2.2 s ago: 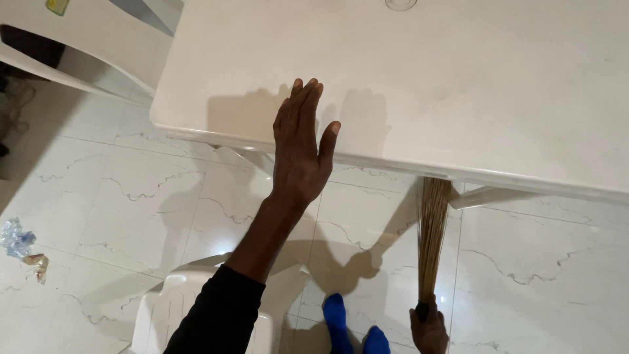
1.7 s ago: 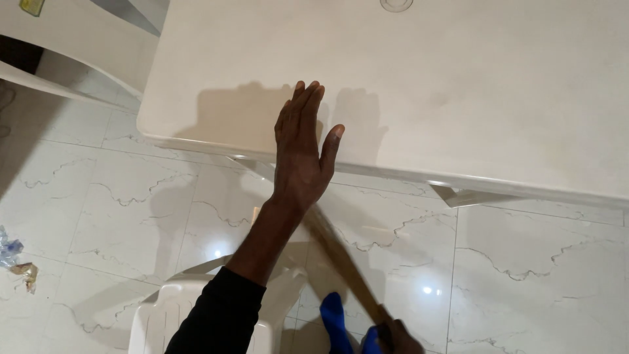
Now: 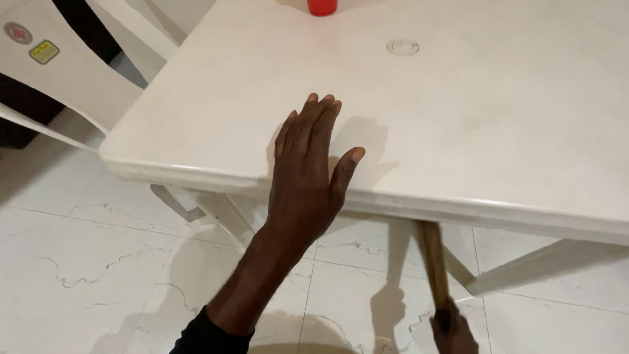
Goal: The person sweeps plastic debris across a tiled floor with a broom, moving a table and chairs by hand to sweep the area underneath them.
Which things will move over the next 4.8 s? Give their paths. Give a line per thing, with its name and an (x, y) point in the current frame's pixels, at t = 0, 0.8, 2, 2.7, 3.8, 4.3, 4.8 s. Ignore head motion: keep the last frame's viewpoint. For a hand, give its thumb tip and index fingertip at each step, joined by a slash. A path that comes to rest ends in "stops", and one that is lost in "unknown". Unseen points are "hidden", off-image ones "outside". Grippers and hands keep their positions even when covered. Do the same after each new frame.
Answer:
straw hand broom: hidden (405, 195) (308, 195) (354, 227) (296, 190) (386, 223) (333, 245)
left hand: (358, 150)/(334, 104) (272, 143)/(258, 129) (265, 143)/(252, 128) (269, 142)/(258, 127) (249, 147)/(238, 135) (233, 183)/(224, 171) (194, 213)/(184, 203)

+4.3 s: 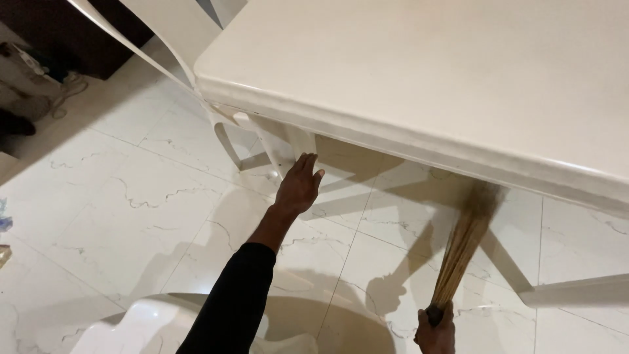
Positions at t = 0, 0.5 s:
straw hand broom: (460, 251) (394, 253)
left hand: (322, 172)/(314, 156) (276, 189)/(268, 176)
right hand: (414, 311)/(435, 300) (382, 326)/(404, 303)

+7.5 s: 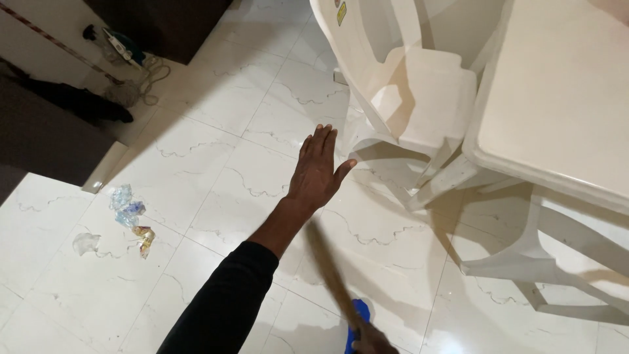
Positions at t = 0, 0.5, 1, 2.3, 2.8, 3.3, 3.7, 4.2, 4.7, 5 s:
straw hand broom: (330, 273) (394, 237) (394, 262) hidden hidden (326, 250) (361, 223) (372, 220) (336, 214) (364, 184)
left hand: (354, 162)/(330, 130) (353, 148)/(329, 121) (354, 152)/(331, 125) (329, 148)/(303, 128) (312, 148)/(287, 131) (304, 158)/(281, 138) (287, 157)/(267, 137) (260, 154)/(243, 136) (258, 151)/(242, 132) (256, 150)/(240, 131)
right hand: (361, 346)/(368, 336) (383, 292)/(395, 284) (401, 323)/(418, 302) unknown

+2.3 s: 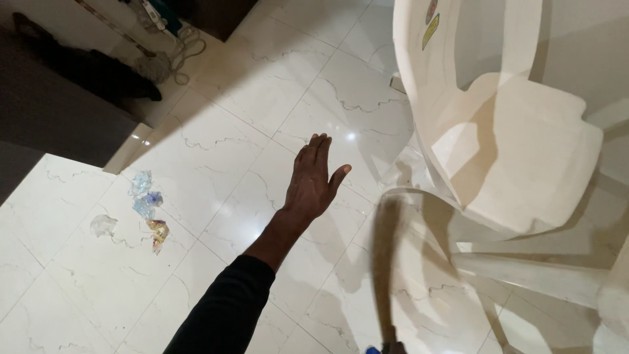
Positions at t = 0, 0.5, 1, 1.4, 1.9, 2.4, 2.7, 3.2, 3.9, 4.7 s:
straw hand broom: hidden hidden (324, 254) (365, 237) (377, 233) (341, 221) (376, 195) (315, 250) (317, 225) (295, 210)
left hand: (347, 166)/(324, 138) (330, 163)/(307, 137) (319, 170)/(299, 143) (301, 166)/(285, 139) (275, 156)/(261, 132) (273, 152)/(261, 127) (271, 151)/(258, 126) (274, 149)/(261, 124) (267, 143)/(254, 119) (218, 127)/(199, 111)

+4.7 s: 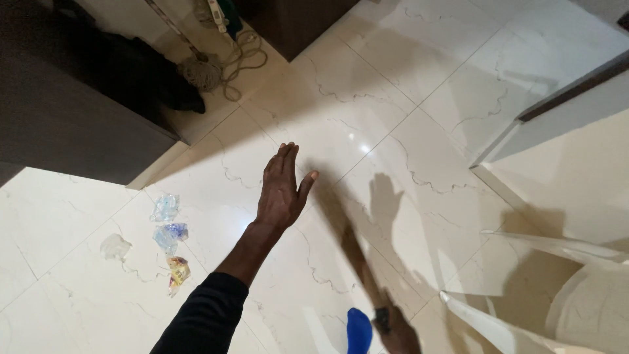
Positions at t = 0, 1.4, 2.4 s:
straw hand broom: (350, 246) (262, 229) (384, 256)
left hand: (316, 175)/(294, 148) (208, 155)/(184, 143) (222, 183)/(197, 165)
right hand: (381, 313)/(395, 285) (295, 276)/(303, 239) (362, 331)/(380, 307)

